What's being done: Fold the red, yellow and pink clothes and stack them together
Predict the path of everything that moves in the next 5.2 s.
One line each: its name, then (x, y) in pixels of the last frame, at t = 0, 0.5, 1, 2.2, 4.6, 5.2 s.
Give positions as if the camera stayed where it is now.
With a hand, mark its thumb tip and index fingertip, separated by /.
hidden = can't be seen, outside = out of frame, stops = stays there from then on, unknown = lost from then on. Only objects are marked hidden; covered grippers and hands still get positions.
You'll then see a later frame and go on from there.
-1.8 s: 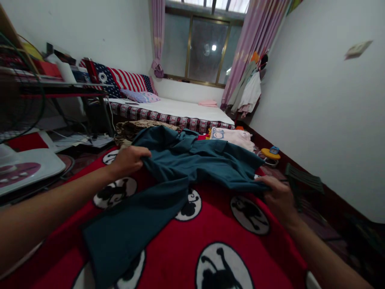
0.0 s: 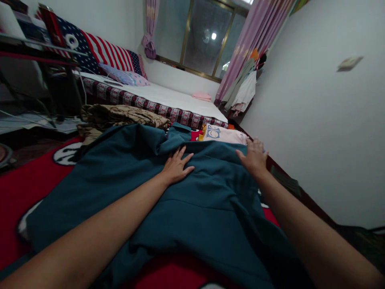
dark teal long-sleeved garment: (177, 197) (175, 198) (169, 196) (168, 198) (171, 198) (171, 200)
left hand: (194, 167)/(193, 154) (193, 180)/(190, 156) (193, 179)/(191, 159) (194, 174)/(206, 165) (208, 163)/(208, 167) (207, 161)/(208, 164)
right hand: (236, 148)/(246, 137) (220, 166)/(226, 162) (258, 192)/(262, 197) (232, 191)/(230, 193) (267, 183)/(268, 178) (231, 197)/(228, 190)

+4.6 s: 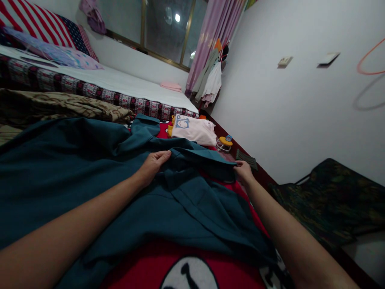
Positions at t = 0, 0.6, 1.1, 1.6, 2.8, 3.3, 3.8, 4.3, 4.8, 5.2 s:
dark teal long-sleeved garment: (141, 195) (141, 196) (135, 170) (130, 173) (127, 179) (128, 182) (132, 183) stops
left hand: (174, 153)/(176, 157) (173, 151)/(176, 154) (178, 145)/(184, 149) (182, 178)/(187, 166) (182, 229)/(192, 223) (183, 240)/(188, 236) (178, 271)/(184, 262) (176, 167)/(176, 167) (181, 184)/(179, 162) (182, 186)/(178, 161)
right hand: (230, 163)/(231, 159) (201, 181)/(199, 175) unknown

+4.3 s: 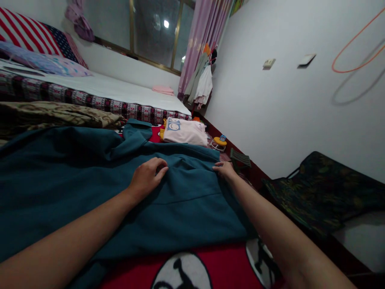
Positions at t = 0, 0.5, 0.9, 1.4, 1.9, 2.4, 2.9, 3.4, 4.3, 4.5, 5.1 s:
dark teal long-sleeved garment: (123, 183) (125, 186) (124, 185) (123, 184) (124, 184) (135, 184) (138, 201) (144, 191) (151, 189) (149, 191) (149, 195)
left hand: (167, 168)/(168, 168) (174, 184)/(171, 163) (175, 186)/(171, 162) (175, 185)/(171, 163) (179, 189)/(180, 166) (181, 201)/(185, 181) (159, 167)/(159, 168) (142, 150)/(142, 134) (107, 182)/(112, 163) (92, 192)/(102, 169) (93, 192)/(102, 168)
right hand: (214, 165)/(217, 162) (216, 156)/(219, 152) (218, 168)/(223, 172) (218, 193)/(218, 172) (226, 181)/(224, 180) (185, 163)/(185, 158) (176, 162)/(176, 158) (177, 160)/(178, 155) (174, 163)/(177, 157) (172, 162)/(174, 157) outside

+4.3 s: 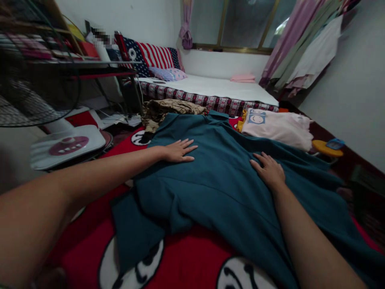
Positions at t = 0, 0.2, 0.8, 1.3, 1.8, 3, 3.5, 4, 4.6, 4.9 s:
dark teal long-sleeved garment: (223, 178) (222, 178) (229, 182) (228, 178) (248, 168) (230, 179) (213, 168) (211, 169) (215, 171) (215, 172)
left hand: (194, 160)/(197, 146) (186, 163)/(191, 149) stops
right hand: (251, 160)/(254, 155) (250, 159)/(252, 154) (146, 228)/(145, 233) (138, 259)/(139, 251) (313, 141)/(322, 141) (173, 225)/(175, 214) outside/(326, 250) (359, 223)/(349, 217) (352, 191)/(348, 189) (343, 195)/(340, 191)

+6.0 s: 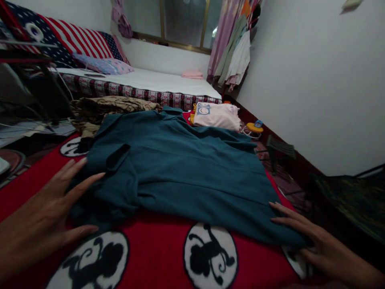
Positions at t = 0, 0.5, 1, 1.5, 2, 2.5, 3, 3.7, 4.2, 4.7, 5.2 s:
dark teal long-sleeved garment: (174, 167) (176, 169) (180, 150) (183, 149) (185, 145) (187, 148) (188, 148) (188, 146) stops
right hand: (295, 246)/(273, 222) (287, 231)/(273, 215) (280, 168)/(276, 169) (259, 168)/(264, 162) (261, 155)/(264, 152) (208, 157)/(207, 150) (216, 146)/(217, 147) (182, 156)/(181, 148) (182, 155)/(182, 149) (183, 155)/(182, 150) (185, 153)/(185, 146)

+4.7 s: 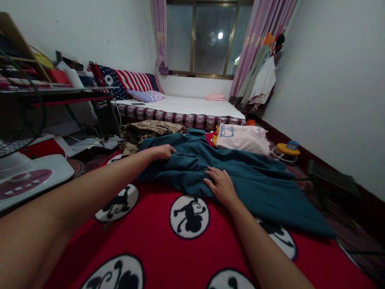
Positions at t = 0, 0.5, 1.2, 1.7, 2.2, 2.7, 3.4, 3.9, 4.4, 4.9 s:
dark teal long-sleeved garment: (211, 166) (212, 167) (211, 169) (211, 168) (208, 170) (201, 170) (199, 169) (199, 170) (201, 169) (203, 172)
right hand: (205, 179)/(204, 173) (207, 177)/(207, 169) (195, 194)/(195, 191) (199, 183)/(196, 186) (211, 166)/(212, 165) (197, 135)/(194, 131) (198, 127)/(198, 125) (261, 150)/(264, 147) (263, 194)/(256, 180) (251, 192)/(251, 183)

